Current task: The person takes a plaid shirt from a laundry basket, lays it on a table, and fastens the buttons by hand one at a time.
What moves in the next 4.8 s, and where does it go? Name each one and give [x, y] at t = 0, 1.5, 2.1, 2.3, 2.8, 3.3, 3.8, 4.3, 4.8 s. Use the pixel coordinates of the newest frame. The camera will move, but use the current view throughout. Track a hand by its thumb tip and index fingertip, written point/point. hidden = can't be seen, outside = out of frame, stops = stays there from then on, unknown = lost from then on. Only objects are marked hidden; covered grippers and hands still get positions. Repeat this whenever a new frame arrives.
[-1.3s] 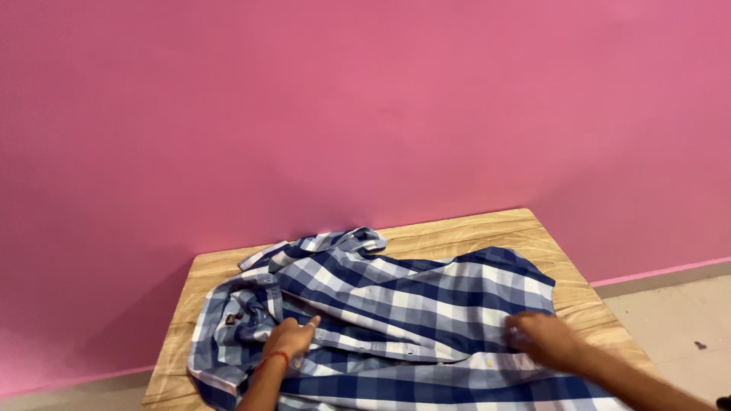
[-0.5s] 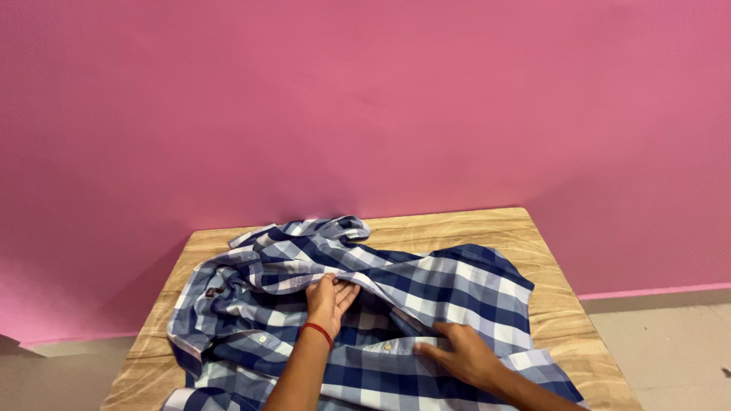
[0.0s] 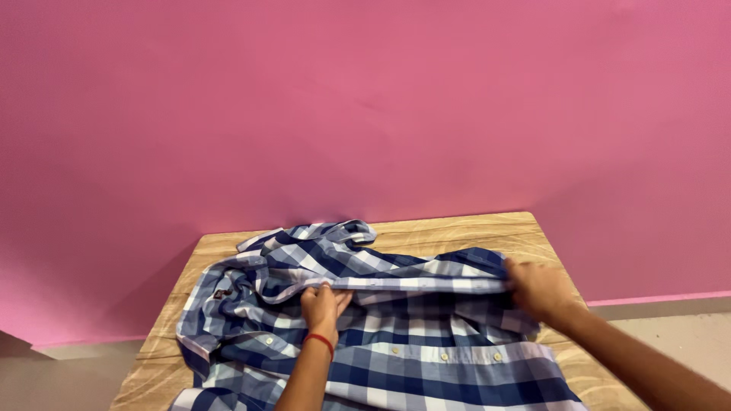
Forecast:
left hand: [326, 283]/[332, 285] [379, 359]/[367, 350] [478, 368]/[478, 362] [479, 363]/[474, 355] [495, 347]/[489, 345] [487, 345]/[485, 347] stops
right hand: [517, 292]/[508, 264] [494, 357]/[497, 324] [501, 346]/[494, 340] [524, 337]/[516, 326] [560, 339]/[558, 322] [492, 338]/[489, 332] [497, 338]/[496, 337] stops

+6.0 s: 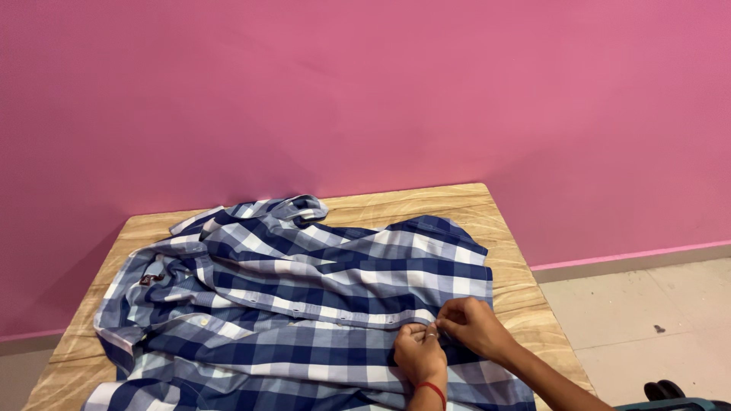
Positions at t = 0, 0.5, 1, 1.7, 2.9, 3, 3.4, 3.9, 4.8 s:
left hand: [432, 324]/[428, 330] [433, 325]/[428, 332] [425, 325]/[420, 332] [423, 333]/[401, 328] [428, 328]/[414, 330] [426, 328]/[413, 330] [425, 329]/[413, 330] [399, 332]/[392, 331] [392, 327]/[386, 324]
right hand: [439, 323]/[441, 325] [441, 321]/[442, 320] [431, 326]/[433, 324] [434, 333]/[437, 330] [436, 320]/[433, 320] [433, 326]/[430, 324] [432, 326]/[432, 323] [454, 342]/[445, 304] [472, 323]/[464, 294]

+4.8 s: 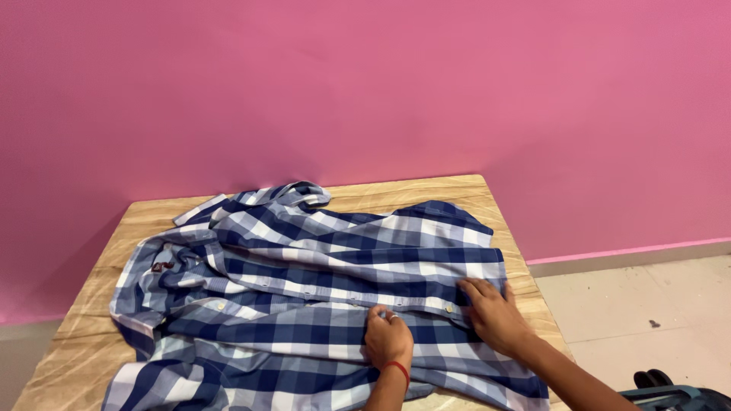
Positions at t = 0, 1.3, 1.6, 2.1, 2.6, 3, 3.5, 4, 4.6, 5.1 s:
left hand: [389, 312]/[384, 310] [401, 335]/[400, 308] [402, 315]/[401, 312] [406, 308]/[403, 306] [401, 305]/[400, 304] [402, 306]/[400, 305] [402, 308]/[398, 306] [398, 305]/[394, 309] [399, 311]/[385, 308] [402, 290]/[395, 287]
right hand: [468, 309]/[461, 281] [408, 304]/[404, 300] [414, 297]/[411, 294] [412, 296]/[410, 288] [407, 303]/[407, 296] [410, 305]/[408, 299] [412, 306]/[409, 303] [408, 309]/[407, 305] [410, 306]/[409, 304] [411, 293]/[413, 289]

